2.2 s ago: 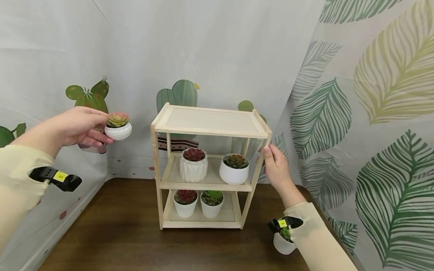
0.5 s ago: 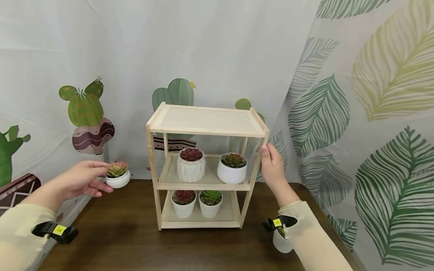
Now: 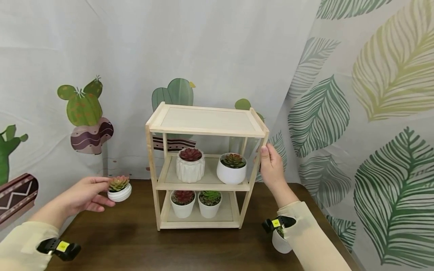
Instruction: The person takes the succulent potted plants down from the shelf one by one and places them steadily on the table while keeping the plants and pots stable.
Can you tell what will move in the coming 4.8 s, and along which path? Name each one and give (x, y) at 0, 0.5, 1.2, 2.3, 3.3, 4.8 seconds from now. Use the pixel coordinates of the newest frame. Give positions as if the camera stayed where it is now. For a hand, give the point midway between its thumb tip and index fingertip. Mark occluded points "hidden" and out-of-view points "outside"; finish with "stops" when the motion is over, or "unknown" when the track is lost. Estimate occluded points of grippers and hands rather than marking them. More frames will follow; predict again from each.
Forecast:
small ribbed white pot with pink-green succulent: (119, 190) (120, 202) (120, 218) (117, 231) (114, 235) (117, 236)
left hand: (110, 183) (109, 196) (110, 211) (106, 225) stops

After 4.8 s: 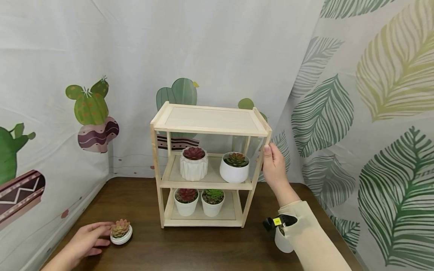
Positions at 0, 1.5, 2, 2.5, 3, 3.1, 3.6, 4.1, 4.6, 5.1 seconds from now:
left hand: (109, 224) (130, 183) (146, 162) (156, 154) stops
right hand: (258, 148) (264, 165) (264, 166) (264, 162) (260, 156) (260, 157) (251, 157) (244, 158) (242, 158) (246, 153)

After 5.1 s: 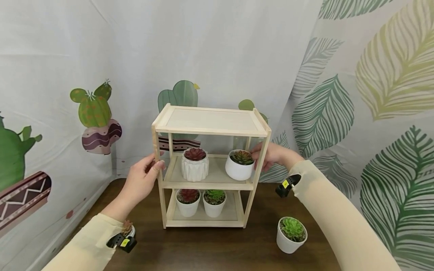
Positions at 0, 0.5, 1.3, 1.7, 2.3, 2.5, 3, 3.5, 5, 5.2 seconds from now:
wide smooth white pot with green-red succulent: (240, 165) (240, 165) (239, 164) (240, 163) (242, 160) (242, 160) (245, 158) (254, 155) (268, 154) (270, 154)
right hand: (247, 154) (245, 155) (245, 152) (246, 151) (248, 150) (249, 149) (252, 150) (257, 148) (274, 147) (275, 148)

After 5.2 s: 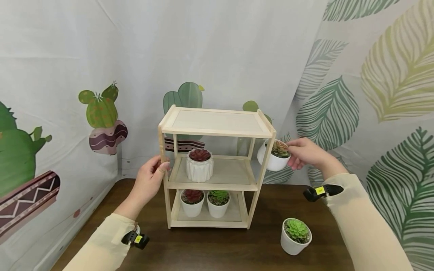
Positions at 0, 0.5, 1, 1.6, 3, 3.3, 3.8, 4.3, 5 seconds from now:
wide smooth white pot with green-red succulent: (275, 155) (281, 156) (283, 157) (284, 159) (291, 166) (293, 167) (297, 172) (298, 175) (307, 187)
right hand: (280, 148) (285, 150) (288, 151) (289, 152) (297, 159) (300, 160) (303, 164) (306, 167) (315, 179)

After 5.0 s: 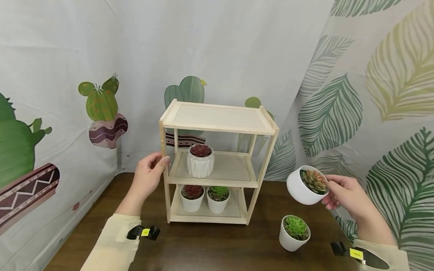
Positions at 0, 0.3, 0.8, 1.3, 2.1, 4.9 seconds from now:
wide smooth white pot with green-red succulent: (308, 185) (312, 191) (314, 199) (319, 209) (327, 225) hidden
right hand: (316, 177) (321, 183) (322, 193) (328, 205) (339, 223) unknown

